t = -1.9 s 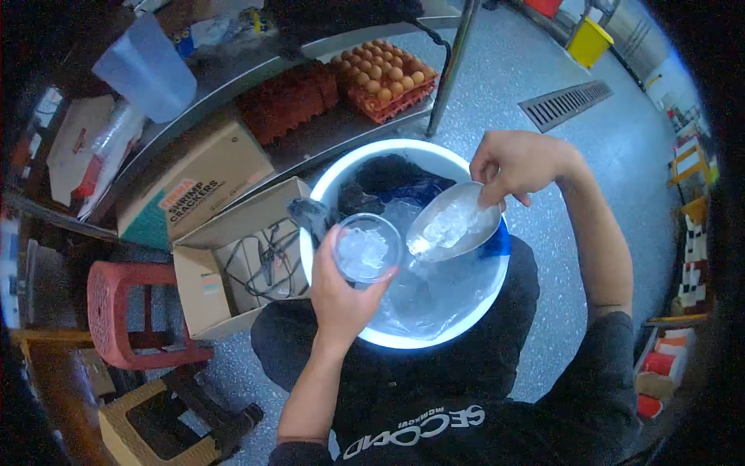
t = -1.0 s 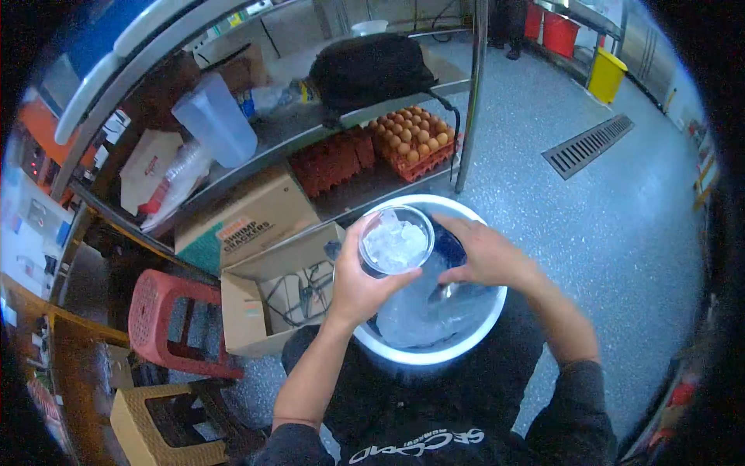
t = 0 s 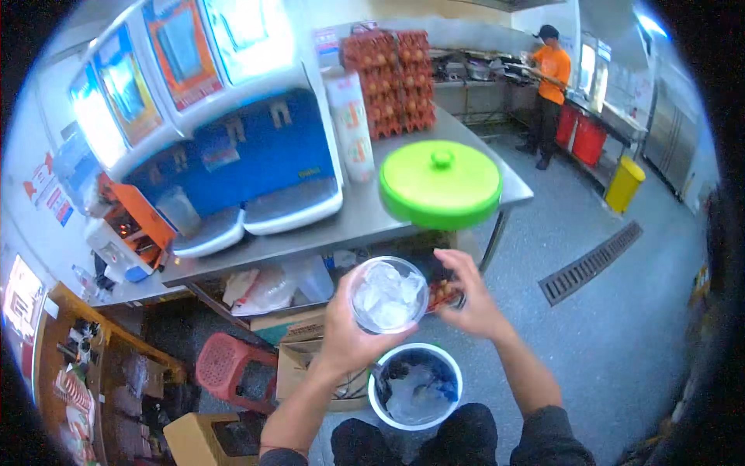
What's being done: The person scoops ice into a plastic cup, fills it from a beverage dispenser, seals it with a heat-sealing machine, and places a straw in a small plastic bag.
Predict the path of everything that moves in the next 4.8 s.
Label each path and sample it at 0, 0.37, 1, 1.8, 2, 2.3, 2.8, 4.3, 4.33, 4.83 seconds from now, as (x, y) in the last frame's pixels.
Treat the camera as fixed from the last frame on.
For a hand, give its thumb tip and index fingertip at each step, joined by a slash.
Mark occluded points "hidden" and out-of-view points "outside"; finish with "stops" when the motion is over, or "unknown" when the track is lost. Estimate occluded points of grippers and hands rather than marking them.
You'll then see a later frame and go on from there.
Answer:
clear plastic cup: (388, 296) (354, 144) outside outside outside outside (292, 463) (301, 138) stops
round green lid: (440, 181) (434, 184) (453, 246) (417, 380) (413, 384) (418, 391) (408, 379) stops
left hand: (415, 323)/(373, 261) (412, 171)/(318, 117) (466, 421)/outside unknown
right hand: (441, 304)/(441, 249) (436, 170)/(440, 143) (479, 259)/(459, 238) (423, 386)/(410, 371) (419, 389)/(405, 373) (407, 410)/(398, 384) outside/(276, 433) (281, 142)/(313, 122) stops

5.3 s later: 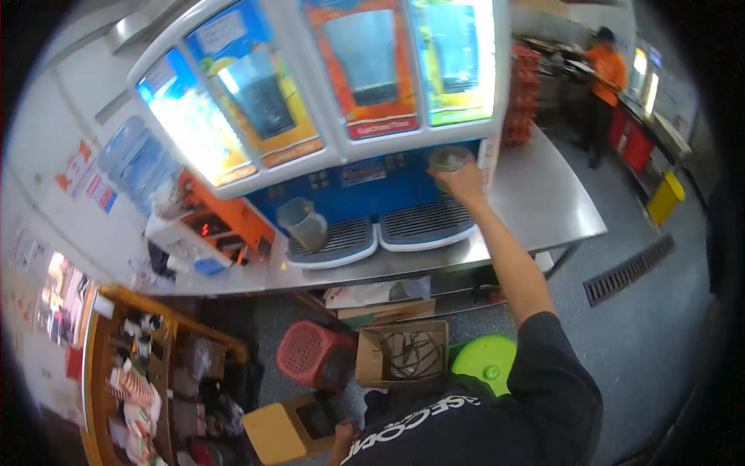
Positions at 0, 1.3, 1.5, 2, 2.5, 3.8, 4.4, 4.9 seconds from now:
clear plastic cup: (448, 164) (448, 165) (453, 166) (448, 165) hidden (452, 165) (447, 200) (419, 208)
left hand: (354, 420)/(356, 423) (356, 414)/(357, 417) (357, 412)/(357, 412) (354, 419)/(357, 419) (356, 419)/(356, 420) (354, 416)/(354, 414) (342, 417)/(345, 418) (323, 389)/(321, 387)

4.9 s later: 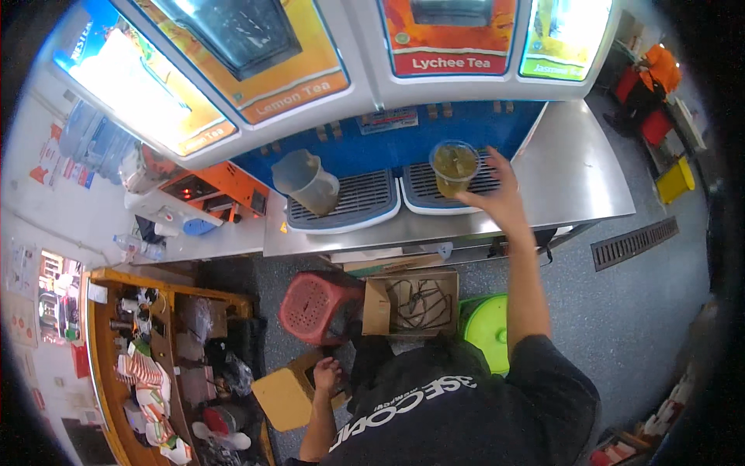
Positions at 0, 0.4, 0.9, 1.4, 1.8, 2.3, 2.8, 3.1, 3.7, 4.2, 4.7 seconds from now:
clear plastic cup: (454, 167) (454, 167) (461, 172) (358, 246) (203, 241) (194, 220) (213, 222) (203, 222) stops
metal sliding tray of the cup sealer: hidden (218, 203) (222, 204) (216, 232) (216, 233) (212, 241) (217, 240) (219, 235) (215, 207) (209, 206) (209, 206)
left hand: (335, 360)/(332, 357) (264, 243)/(267, 243) (227, 209)/(234, 209) (226, 261)/(228, 252) (225, 265)/(229, 256) (227, 266)/(229, 259) (227, 262)/(238, 261) (228, 259)/(238, 259) (229, 209)/(238, 217) (137, 168)/(140, 123) (158, 200)/(130, 173)
right hand: (462, 196)/(488, 154) (482, 198)/(515, 161) (464, 169)/(494, 127) (368, 262)/(388, 199) (213, 255)/(208, 214) (198, 230)/(194, 208) (217, 236)/(214, 208) (197, 234)/(192, 222) (155, 173)/(139, 141) (178, 188)/(159, 188) (162, 175)/(144, 163)

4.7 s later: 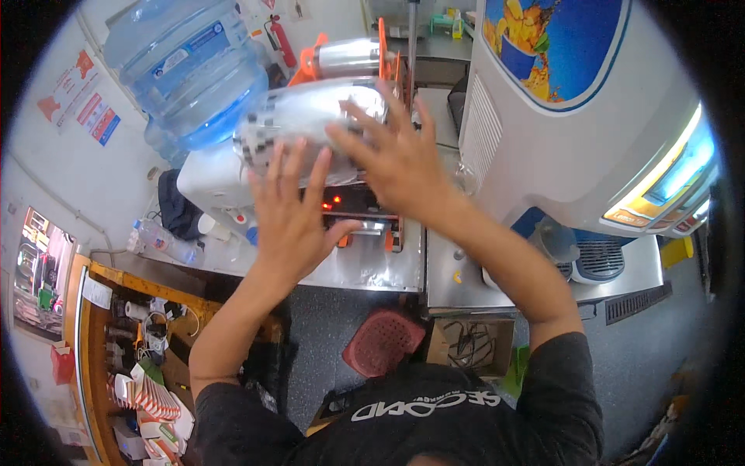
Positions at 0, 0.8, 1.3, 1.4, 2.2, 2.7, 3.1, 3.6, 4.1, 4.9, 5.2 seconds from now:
clear plastic cup: (349, 247) (349, 247) (349, 247) (349, 247) (349, 247) (349, 247) (349, 247) (349, 247) (356, 246) (291, 267) (243, 351)
metal sliding tray of the cup sealer: (367, 227) (367, 227) (367, 227) (367, 227) (367, 227) (367, 227) (368, 229) (350, 266) (354, 265) (350, 257) (355, 244)
black-handled sealer lever: (412, 41) (409, 20) (425, 212) (422, 211) (407, 76) (423, 8) stops
left hand: (334, 204)/(322, 136) (331, 158)/(337, 96) (330, 143)/(337, 117) (328, 142)/(335, 116) (325, 143)/(330, 114) (347, 142)/(347, 110) (332, 144)/(338, 110) (328, 152)/(335, 116) (343, 276)/(320, 247) (321, 275)/(287, 260) (274, 343)/(234, 337)
right hand: (363, 167)/(345, 131) outside (391, 284)/(402, 280) (387, 288)/(397, 284) (397, 20)/(399, 47) (375, 287)/(363, 280) (371, 247)/(368, 246) (370, 316)/(364, 303) (372, 242)/(356, 241) (356, 293)/(350, 294) (367, 239)/(364, 243)

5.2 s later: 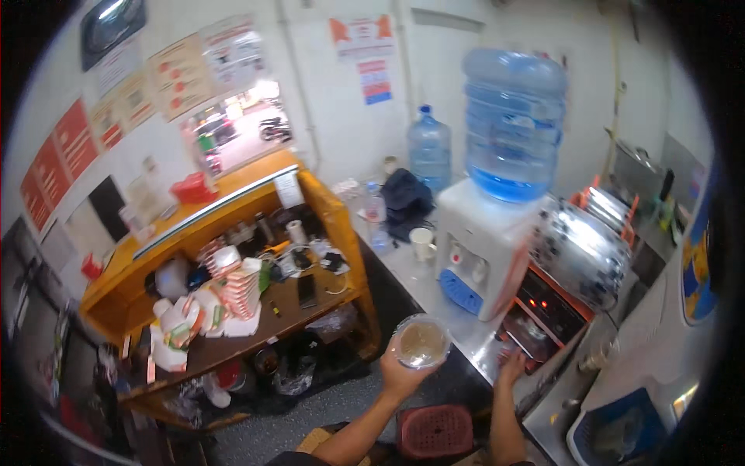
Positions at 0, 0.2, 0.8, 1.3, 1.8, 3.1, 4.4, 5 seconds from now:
clear plastic cup: (420, 344) (345, 385) outside hidden hidden hidden hidden hidden
metal sliding tray of the cup sealer: (526, 340) (518, 341) outside hidden hidden hidden hidden hidden
left hand: (438, 357)/(412, 330) (379, 390)/(348, 366) outside unknown
right hand: (516, 347)/(510, 348) (525, 334)/(519, 334) outside outside outside unknown

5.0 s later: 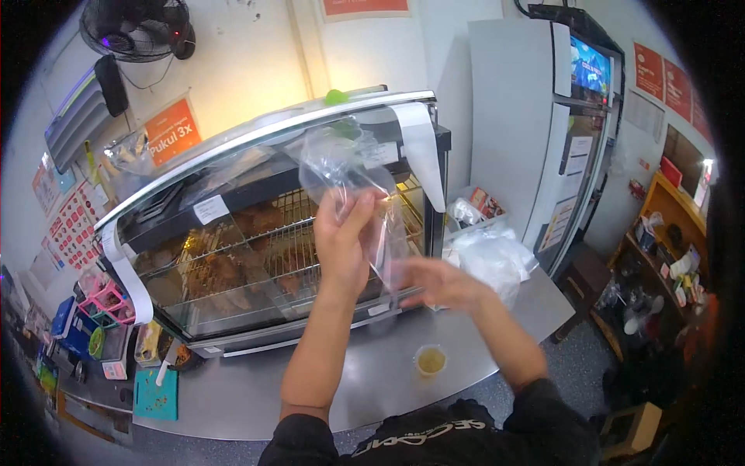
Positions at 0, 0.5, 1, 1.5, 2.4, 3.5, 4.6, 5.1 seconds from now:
small clear plastic bag: (370, 221) (333, 277) (427, 343) (447, 428) (272, 335) (253, 360) (261, 364) (263, 363)
left hand: (366, 198)/(358, 202) (345, 279)/(302, 253) (361, 361)/(343, 343) (450, 439)/(433, 426) (251, 366)/(236, 352) (245, 368)/(230, 373) (264, 368)/(256, 345) (257, 367)/(247, 361)
right hand: (417, 293)/(390, 260) (412, 292)/(389, 293) (499, 317)/(490, 316) (442, 432)/(437, 426) (274, 362)/(276, 351) (265, 357)/(257, 354) (272, 363)/(264, 353) (270, 362)/(264, 346)

